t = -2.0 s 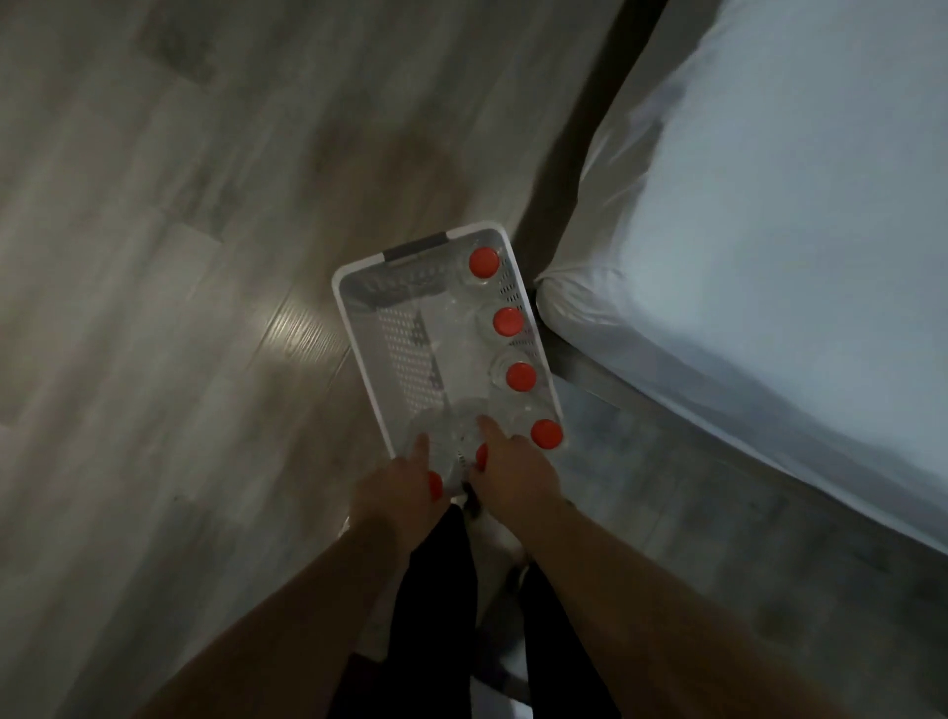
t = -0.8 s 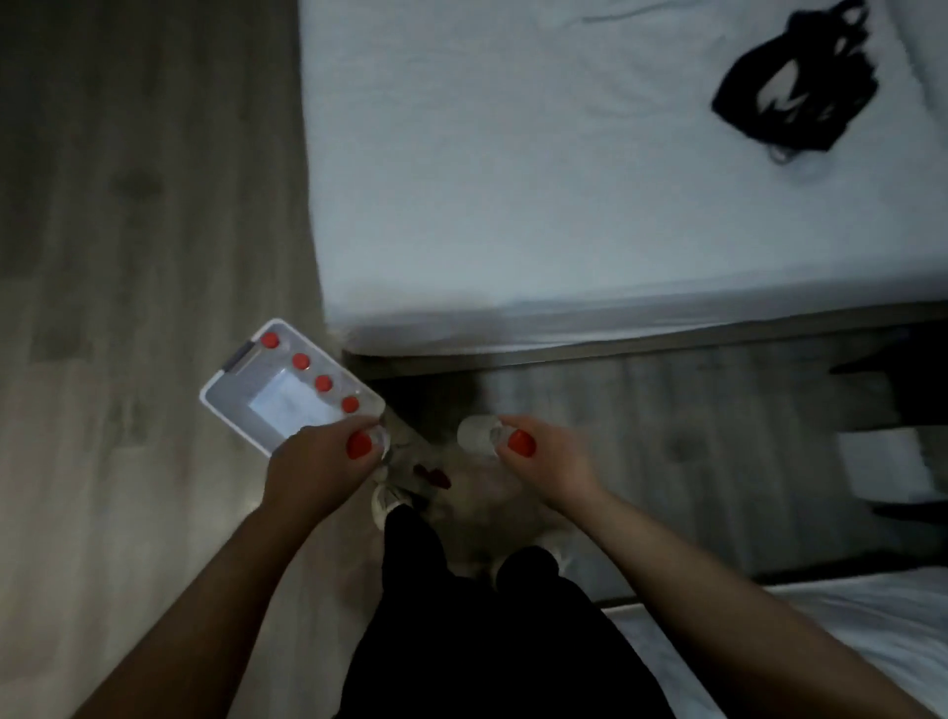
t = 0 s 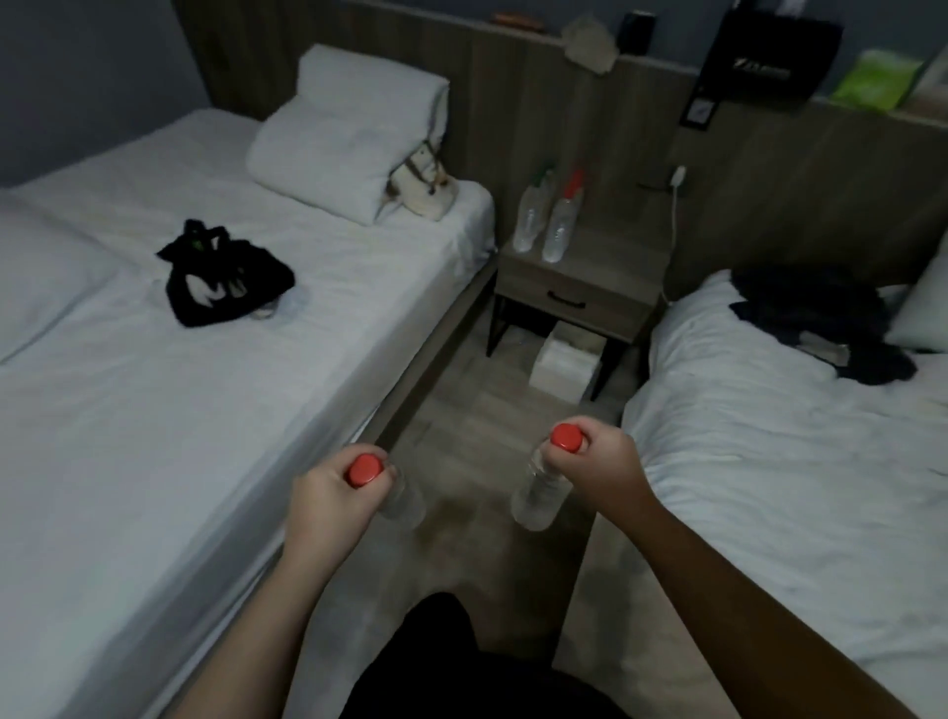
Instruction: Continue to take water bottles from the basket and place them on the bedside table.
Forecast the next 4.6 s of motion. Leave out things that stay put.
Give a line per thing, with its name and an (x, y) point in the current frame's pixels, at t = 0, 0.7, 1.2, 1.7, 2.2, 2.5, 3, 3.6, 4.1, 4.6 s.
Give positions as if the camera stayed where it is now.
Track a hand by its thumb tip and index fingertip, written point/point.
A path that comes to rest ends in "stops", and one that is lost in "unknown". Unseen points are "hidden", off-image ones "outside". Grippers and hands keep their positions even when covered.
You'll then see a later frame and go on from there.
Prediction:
clear water bottle with red cap: (391, 494) (487, 300) (538, 271) (607, 217) (609, 206) (604, 205) (603, 209) stops
clear water bottle with red cap: (545, 483) (576, 322) (599, 293) (645, 229) (632, 221) (626, 213) (620, 216) stops
left hand: (397, 474)/(392, 461) (508, 268)/(505, 260) (562, 239)/(559, 231) (626, 187)/(618, 184) (624, 179)/(619, 176) (617, 178)/(619, 176) (613, 181)/(611, 180) (607, 168)/(599, 162) (600, 206)/(593, 207) (531, 264)/(511, 262)
right hand: (549, 455)/(549, 447) (581, 280)/(590, 273) (605, 247)/(613, 245) (648, 192)/(653, 190) (638, 184)/(646, 190) (632, 177)/(641, 182) (625, 183)/(632, 187) (632, 193)/(632, 187) (628, 217)/(626, 220) (575, 247)/(561, 241)

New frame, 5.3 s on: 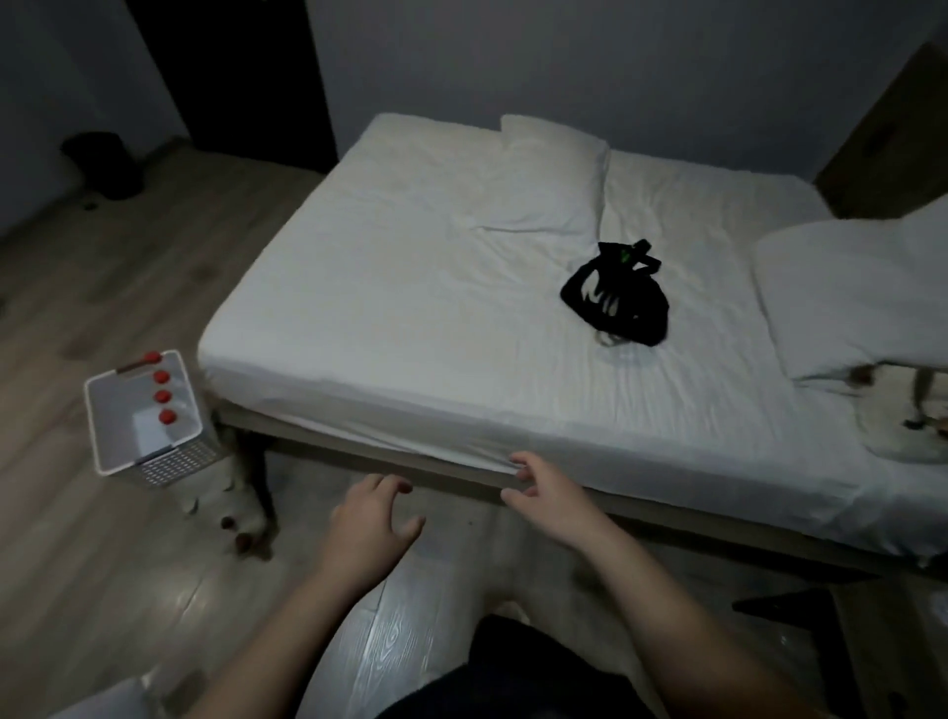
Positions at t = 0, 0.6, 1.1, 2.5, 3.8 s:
clear water bottle with red cap: (166, 385) (166, 385) (166, 385) (160, 386) (244, 393)
left hand: (421, 513)/(410, 485) (276, 420)/(267, 406) (157, 387)/(149, 380) (162, 363)/(174, 353) (186, 336)/(187, 331)
right hand: (500, 489)/(508, 456) (359, 389)/(368, 372) (234, 342)/(242, 331) (151, 377)/(166, 373) (240, 364)/(247, 363)

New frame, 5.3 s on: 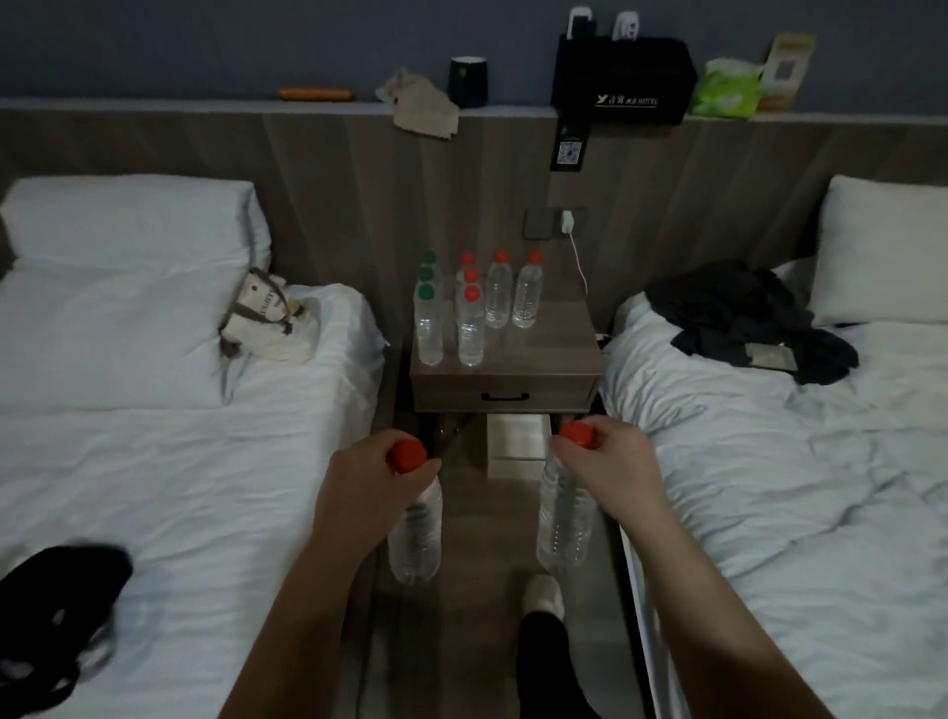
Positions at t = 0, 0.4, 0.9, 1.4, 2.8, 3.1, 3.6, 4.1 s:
clear water bottle with red cap: (415, 519) (503, 354) (535, 324) (517, 292) (503, 302) (503, 302) (503, 302) hidden
clear water bottle with red cap: (567, 504) (575, 343) (595, 334) (550, 297) (533, 303) (533, 303) (533, 303) hidden
left hand: (438, 459)/(425, 452) (520, 324)/(515, 311) (554, 288)/(548, 285) (529, 267)/(527, 269) (519, 281)/(506, 274) (534, 366)/(504, 360) (551, 554)/(515, 570) outside
right hand: (552, 439)/(563, 449) (577, 308)/(585, 301) (589, 290)/(596, 288) (550, 268)/(562, 266) (554, 285)/(557, 276) (588, 332)/(573, 321) (557, 434)/(521, 418) outside

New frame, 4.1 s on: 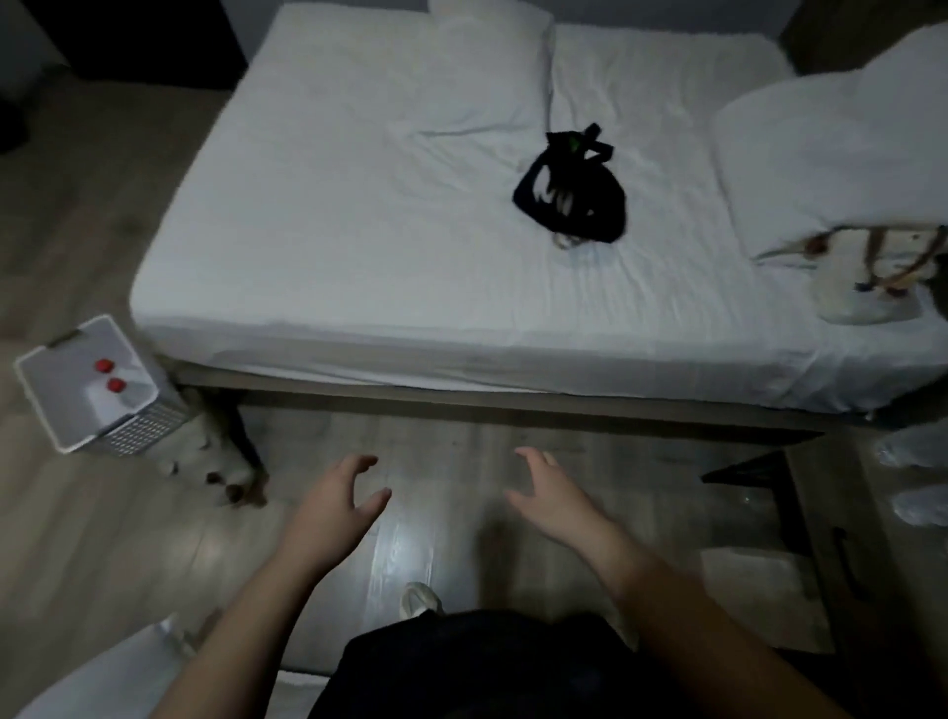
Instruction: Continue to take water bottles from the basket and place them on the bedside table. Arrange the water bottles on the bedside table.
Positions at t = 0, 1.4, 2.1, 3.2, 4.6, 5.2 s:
clear water bottle with red cap: (116, 375) (116, 375) (108, 374) (33, 353) (490, 497) (742, 465)
clear water bottle with red cap: (129, 394) (129, 394) (122, 393) (78, 365) (532, 636) (768, 605)
left hand: (388, 487)/(375, 455) (20, 397)/(15, 388) (101, 366)/(110, 347) (20, 342)/(36, 330) (510, 496)/(511, 477) (790, 474)/(795, 468)
right hand: (505, 490)/(516, 450) (105, 342)/(112, 321) (98, 381)/(122, 370) (51, 352)/(81, 344) (550, 622)/(555, 639) (821, 602)/(829, 610)

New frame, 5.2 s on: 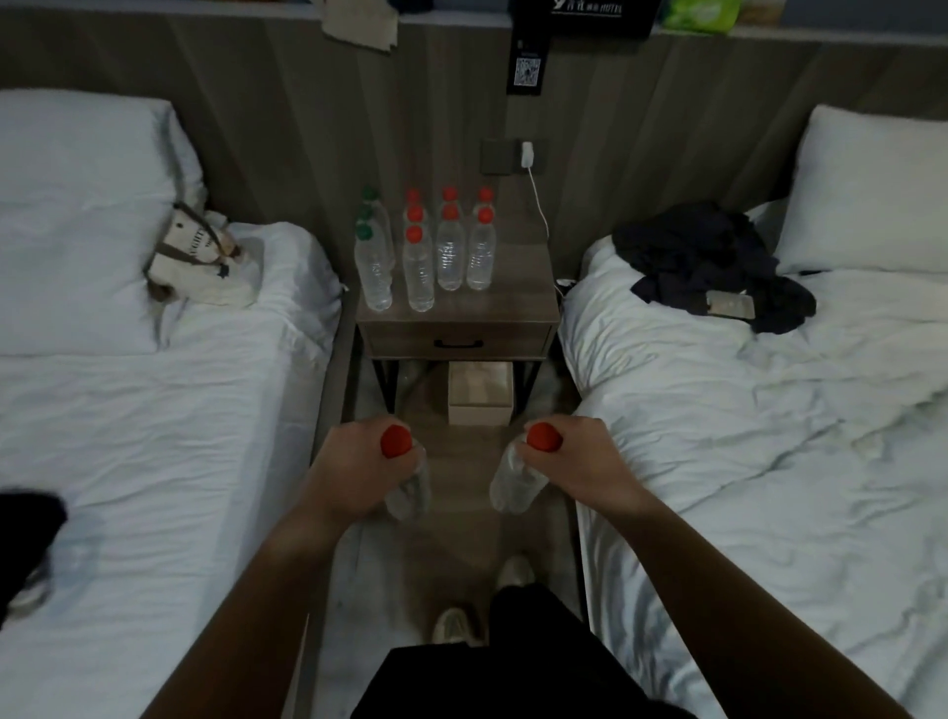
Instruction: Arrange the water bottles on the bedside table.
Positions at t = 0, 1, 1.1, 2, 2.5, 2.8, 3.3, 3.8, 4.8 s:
clear water bottle with red cap: (406, 477) (464, 255) (463, 258) (454, 260) stops
clear water bottle with red cap: (520, 473) (503, 258) (500, 259) (479, 261) stops
clear water bottle with green cap: (376, 215) (376, 215) (376, 215) (376, 215) (376, 215) (376, 215) (376, 209) (376, 185) (381, 151)
clear water bottle with red cap: (415, 209) (415, 209) (415, 209) (415, 209) (415, 209) (415, 209) (406, 203) (397, 178) (393, 145)
left hand: (420, 454)/(414, 448) (470, 235)/(465, 237) (469, 237)/(464, 237) (460, 237)/(456, 236) (421, 199)/(419, 195) (378, 186)/(370, 178) (380, 195)/(374, 191) (385, 179)/(371, 182) (390, 147)/(384, 158)
right hand: (519, 450)/(523, 443) (501, 232)/(505, 238) (497, 230)/(502, 240) (469, 235)/(473, 234) (469, 201)/(475, 204) (424, 185)/(431, 186) (400, 198)/(412, 200) (397, 179)/(405, 188) (402, 157)/(406, 163)

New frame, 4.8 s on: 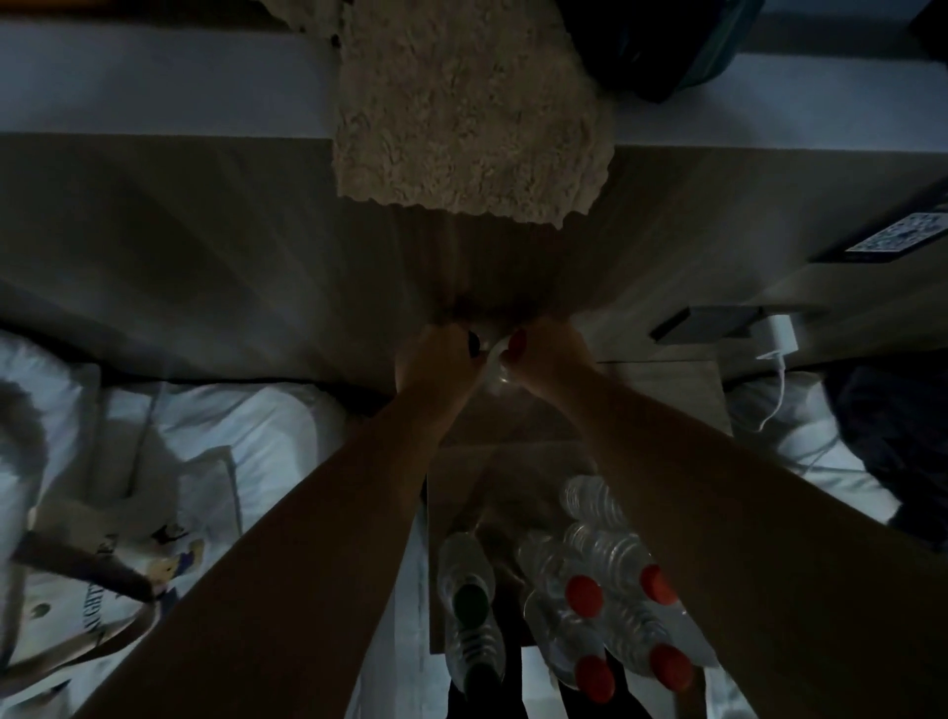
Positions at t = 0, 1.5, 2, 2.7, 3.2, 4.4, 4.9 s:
clear water bottle with red cap: (595, 501) (628, 512) (629, 491) (579, 396) (572, 398) hidden hidden
clear water bottle with red cap: hidden (704, 516) (696, 499) (633, 403) (630, 400) hidden hidden
clear water bottle with green cap: (471, 356) (515, 391) (515, 391) (515, 391) (515, 391) hidden hidden
clear water bottle with red cap: (505, 360) (663, 445) (663, 445) (663, 445) (663, 445) hidden hidden
left hand: (490, 342)/(472, 356) (684, 540)/(641, 489) (683, 501)/(649, 476) (605, 379)/(602, 382) (593, 397)/(565, 350) unknown
right hand: (508, 347)/(516, 356) (729, 535)/(710, 485) (691, 492)/(677, 463) (618, 386)/(623, 369) (613, 407)/(620, 362) unknown

